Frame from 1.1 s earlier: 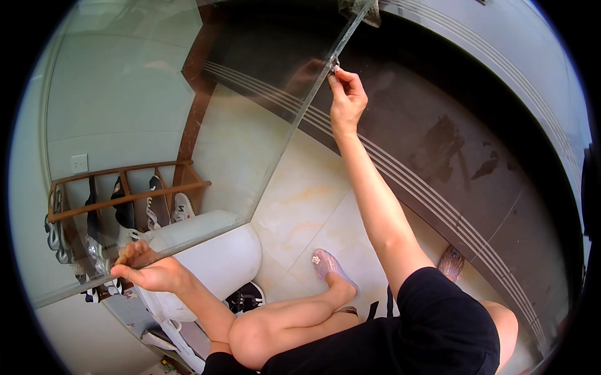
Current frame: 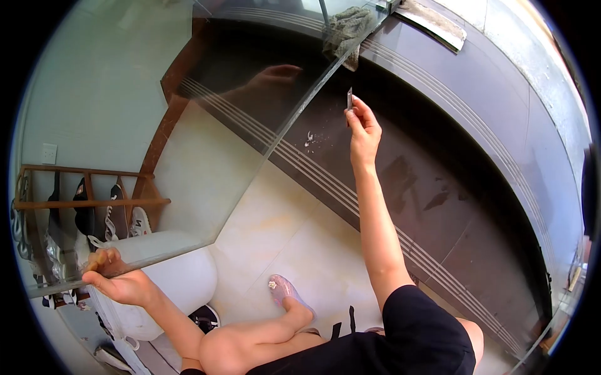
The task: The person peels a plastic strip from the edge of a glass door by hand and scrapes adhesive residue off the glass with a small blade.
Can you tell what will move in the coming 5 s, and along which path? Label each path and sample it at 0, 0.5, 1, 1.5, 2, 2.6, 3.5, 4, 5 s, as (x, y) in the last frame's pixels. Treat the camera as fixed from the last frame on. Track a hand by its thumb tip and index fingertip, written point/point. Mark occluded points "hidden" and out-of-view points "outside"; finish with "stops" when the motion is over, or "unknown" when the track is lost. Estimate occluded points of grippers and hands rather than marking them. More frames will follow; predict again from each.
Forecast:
small metal blade: (349, 98) (328, 86) (305, 109) (253, 192) (182, 252) (144, 253) (49, 267) (48, 266) (64, 264)
left hand: (83, 279)/(97, 261) (83, 283)/(93, 261) (81, 283)/(93, 258) (101, 270)/(92, 251) (131, 263)/(127, 253) (137, 261)/(131, 251) (126, 270)/(118, 242) (125, 264)/(124, 247) (127, 261)/(130, 247)
right hand: (347, 111)/(351, 97) (325, 94)/(333, 79) (302, 116)/(309, 102) (259, 201)/(252, 190) (201, 239)/(179, 250) (163, 243)/(138, 255) (58, 261)/(45, 281) (60, 263)/(47, 279) (76, 259)/(61, 276)

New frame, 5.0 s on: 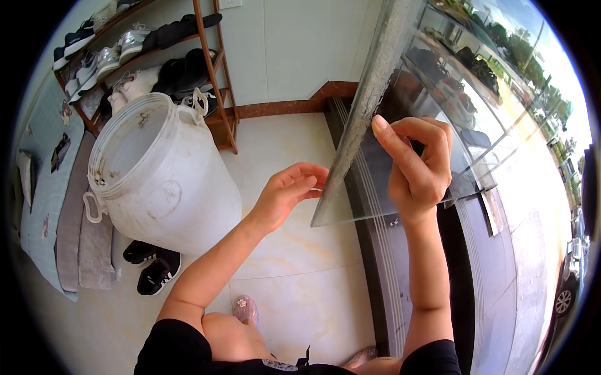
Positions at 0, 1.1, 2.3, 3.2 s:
small metal blade: (373, 118) (339, 184) (436, 214) (436, 204)
left hand: (312, 176)/(326, 172) (305, 179)/(317, 176) (306, 197)/(325, 191) (320, 210)/(328, 198)
right hand: (389, 142)/(375, 117) (350, 195)/(344, 182) (430, 217)/(437, 213) (432, 204)/(439, 202)

